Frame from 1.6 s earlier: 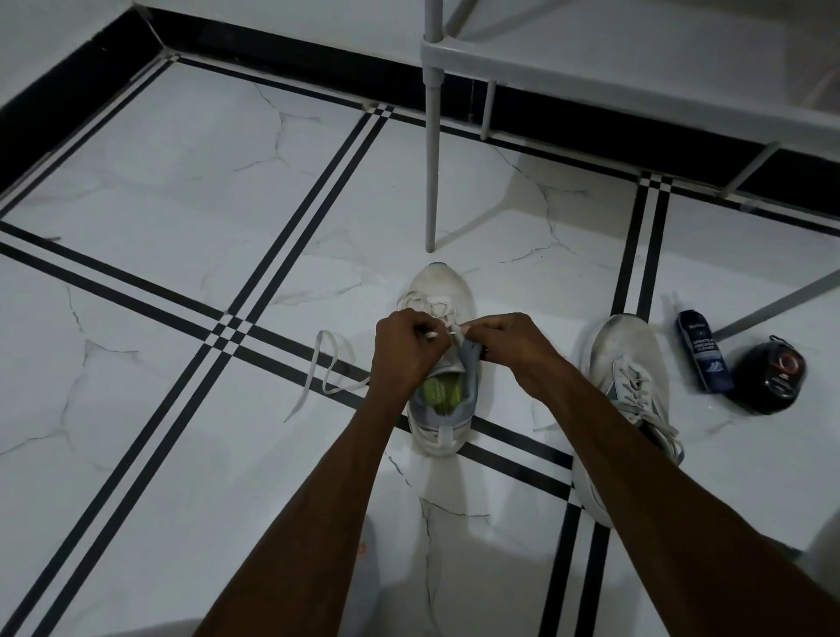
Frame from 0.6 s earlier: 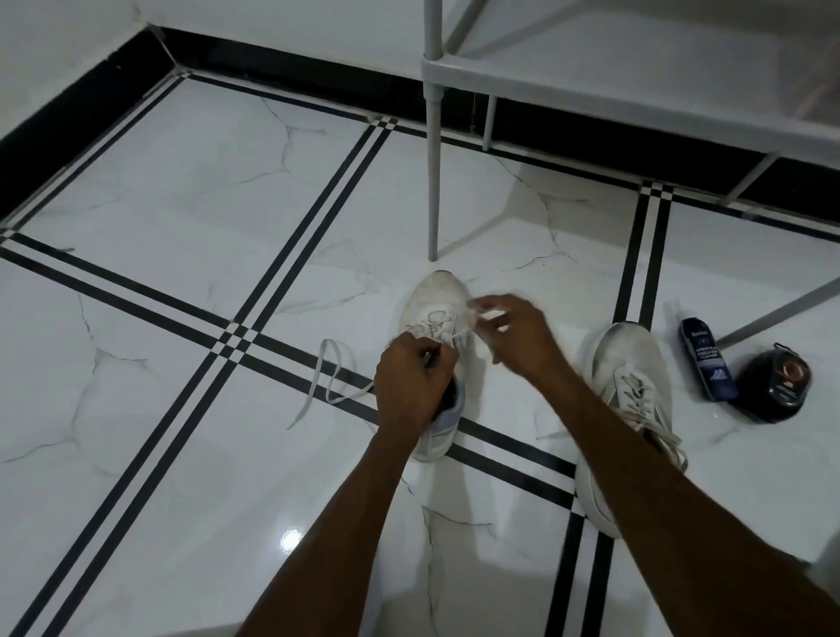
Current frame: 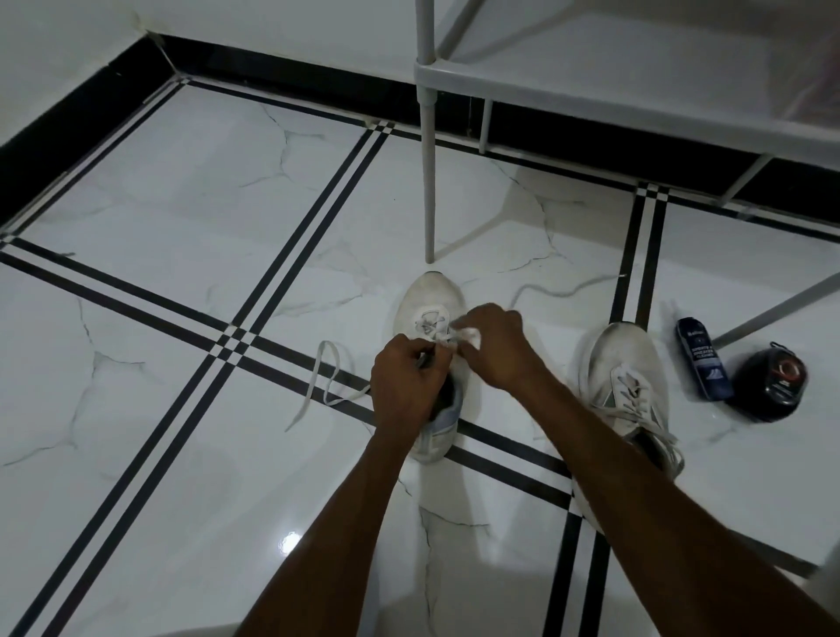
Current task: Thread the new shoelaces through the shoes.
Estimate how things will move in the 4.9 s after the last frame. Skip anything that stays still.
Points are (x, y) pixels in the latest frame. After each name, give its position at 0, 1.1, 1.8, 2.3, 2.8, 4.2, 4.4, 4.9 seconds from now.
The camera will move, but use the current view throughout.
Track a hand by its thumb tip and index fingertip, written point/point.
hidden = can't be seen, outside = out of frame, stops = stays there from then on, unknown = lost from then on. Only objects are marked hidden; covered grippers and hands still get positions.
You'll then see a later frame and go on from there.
white shoelace: (449, 332) (438, 313) (426, 314) (428, 318) (420, 323) (410, 336) (413, 333) (388, 339)
left hand: (441, 341)/(438, 356) (431, 314)/(412, 295) (392, 302)/(394, 294) (418, 295)/(414, 299) (434, 360)/(417, 350) (405, 352)/(408, 349) (407, 345)/(411, 351) (329, 345)/(348, 350)
right hand: (455, 343)/(454, 331) (476, 297)/(483, 307) (463, 303)/(471, 311) (448, 306)/(455, 310) (437, 305)/(434, 309) (417, 342)/(422, 341) (416, 329)/(429, 334) (429, 348)/(447, 365)

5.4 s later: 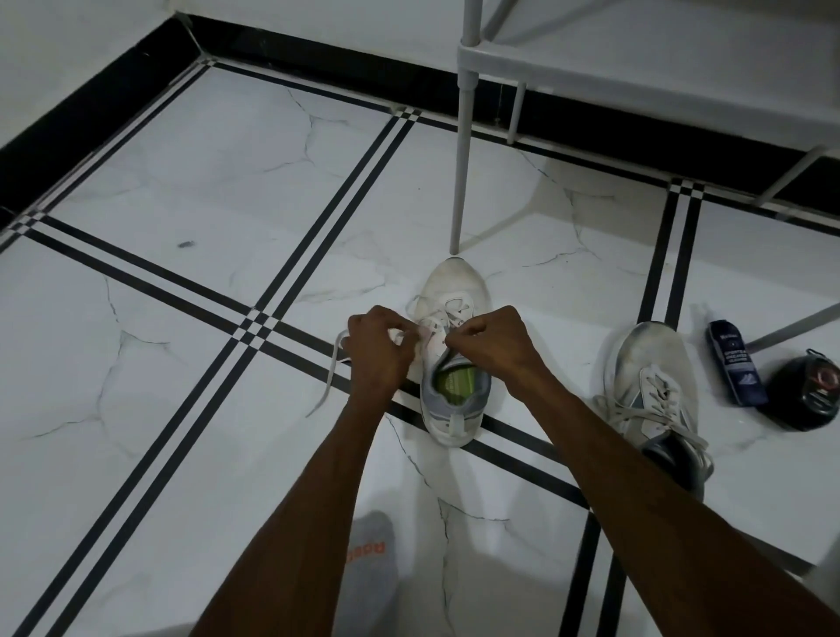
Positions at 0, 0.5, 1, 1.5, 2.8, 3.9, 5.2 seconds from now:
white shoelace: (423, 328) (427, 333) (422, 333) (412, 318) (411, 312) (457, 321) (454, 320)
left hand: (419, 321)/(413, 332) (429, 328)/(423, 334) (403, 311)/(405, 298) (401, 300)/(394, 327) (405, 295)/(405, 320) (460, 335)/(459, 335) (460, 329)/(459, 331)
right hand: (451, 337)/(454, 341) (456, 339)/(458, 344) (456, 341)/(455, 345) (417, 316)/(414, 299) (419, 310)/(406, 314) (485, 333)/(477, 336) (472, 326)/(471, 335)

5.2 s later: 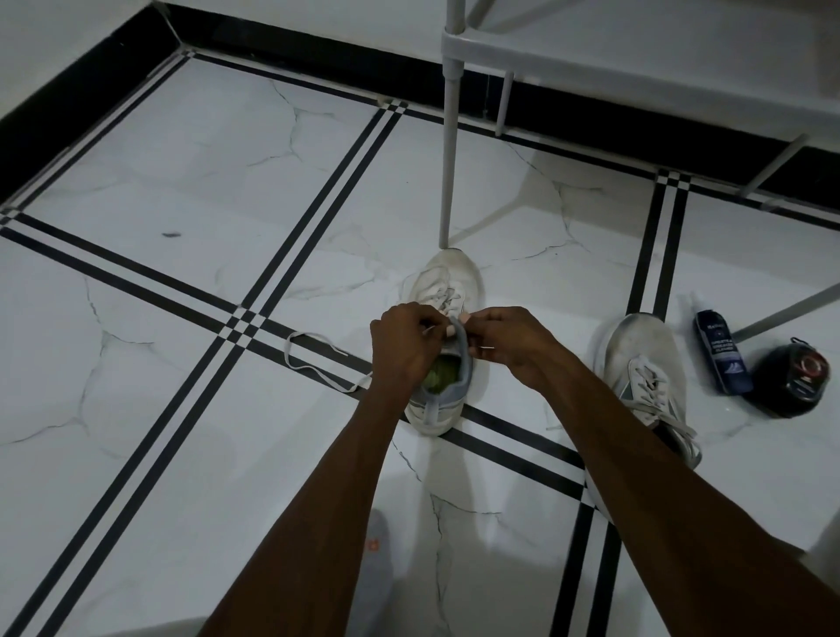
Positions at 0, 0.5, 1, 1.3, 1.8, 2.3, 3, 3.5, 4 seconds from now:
white shoelace: (444, 315) (448, 308) (452, 309) (467, 319) (465, 324) (453, 320) (438, 305) (438, 300) (468, 297)
left hand: (450, 324)/(449, 326) (457, 318)/(443, 329) (456, 327)/(450, 355) (451, 329)/(447, 357) (449, 329)/(445, 357) (447, 327)/(445, 352) (440, 337)/(417, 319) (421, 325)/(421, 320) (476, 302)/(467, 278)
right hand: (461, 320)/(461, 330) (463, 324)/(458, 326) (500, 313)/(504, 297) (542, 330)/(540, 341) (531, 347)/(530, 348) (502, 351)/(503, 336) (449, 320)/(457, 314) (460, 333)/(463, 322) (486, 282)/(487, 287)

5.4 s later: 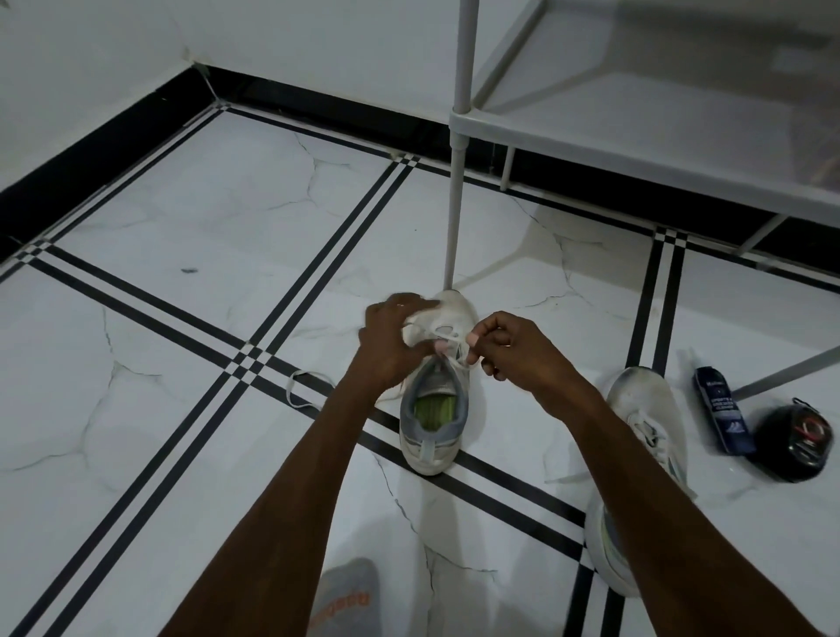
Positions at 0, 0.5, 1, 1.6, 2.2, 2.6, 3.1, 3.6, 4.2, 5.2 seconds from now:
white shoelace: (453, 341) (445, 337) (429, 348) (427, 354) (429, 353) (405, 369) (398, 369) (407, 367) (425, 361) (413, 347)
left hand: (446, 339)/(439, 314) (422, 333)/(402, 317) (419, 361)/(420, 363) (418, 364)/(420, 362) (416, 361)/(420, 364) (324, 378)/(317, 371) (314, 381)/(304, 377) (366, 371)/(367, 378) (410, 372)/(408, 374) (398, 328)/(400, 363)
right hand: (470, 336)/(474, 341) (465, 320)/(452, 321) (439, 359)/(437, 349) (432, 368)/(434, 355) (425, 369)/(431, 379) (430, 376)/(435, 383) (437, 375)/(441, 377) (440, 377)/(443, 382) (438, 373)/(444, 373) (418, 349)/(407, 340)

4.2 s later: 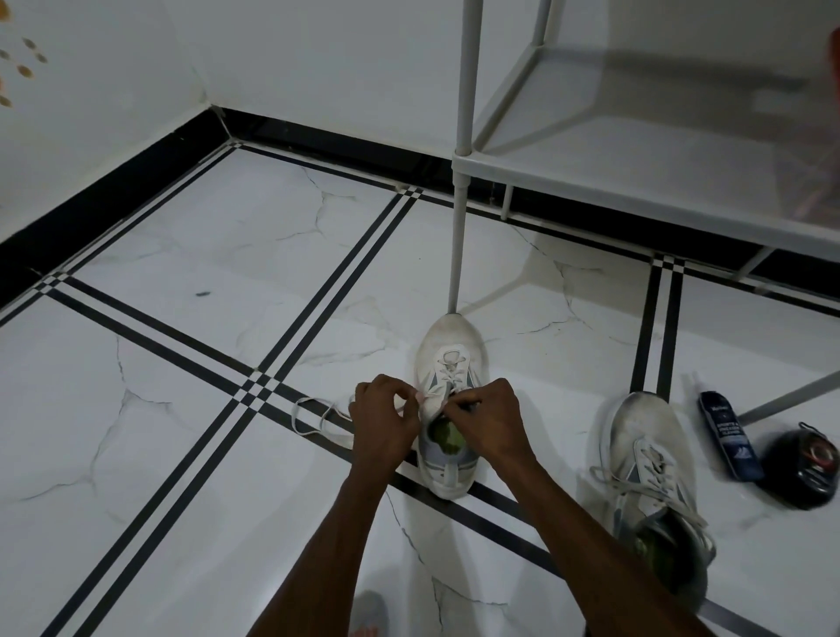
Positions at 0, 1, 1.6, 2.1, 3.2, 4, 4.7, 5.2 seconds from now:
white shoelace: (430, 389) (419, 375) (403, 388) (407, 350) (400, 372) (450, 374) (452, 381) (452, 381)
left hand: (416, 399)/(415, 402) (405, 356)/(406, 391) (388, 355)/(387, 391) (378, 352)/(380, 386) (403, 354)/(404, 356) (450, 385)/(448, 384) (457, 392)/(454, 395) (451, 388)/(440, 393)
right hand: (444, 400)/(450, 401) (424, 377)/(413, 368) (431, 358)/(417, 367) (466, 321)/(451, 316) (403, 366)/(396, 380) (461, 391)/(462, 389) (465, 390)/(466, 388) (465, 394)/(462, 395)

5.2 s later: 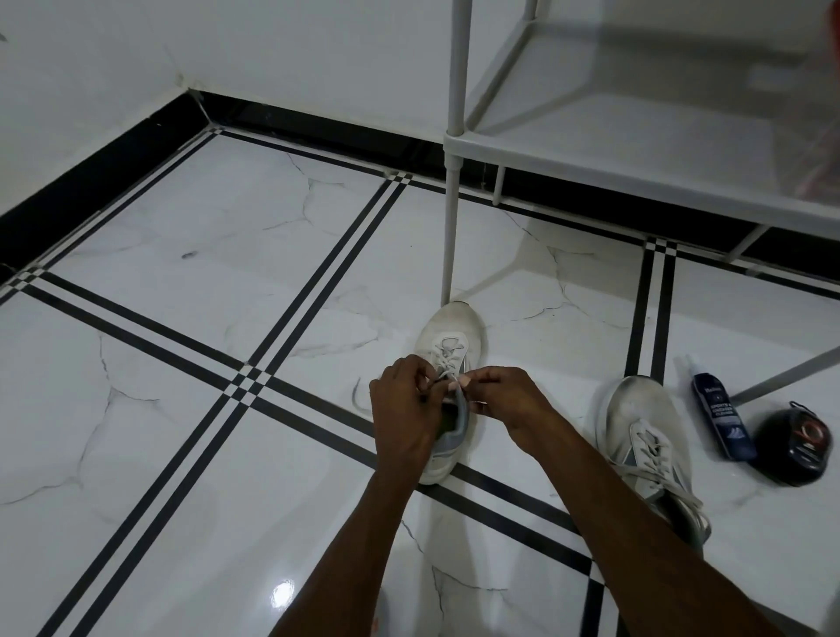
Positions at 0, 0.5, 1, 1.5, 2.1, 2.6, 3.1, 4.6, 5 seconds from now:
white shoelace: (448, 369) (447, 370) (454, 374) (453, 372) (449, 367) (447, 351) (438, 333) (432, 344) (446, 366)
left hand: (447, 377)/(436, 382) (459, 390)/(457, 413) (457, 387)/(459, 401) (460, 382)/(457, 398) (427, 366)/(425, 374) (423, 333)/(433, 338) (422, 314)/(444, 323) (409, 318)/(418, 352) (391, 350)/(395, 379)
right hand: (461, 382)/(458, 383) (532, 364)/(528, 359) (513, 391)/(515, 363) (495, 383)/(506, 380) (471, 377)/(468, 381) (471, 324)/(465, 324) (430, 340)/(435, 354) (440, 348)/(450, 343) (492, 364)/(503, 368)

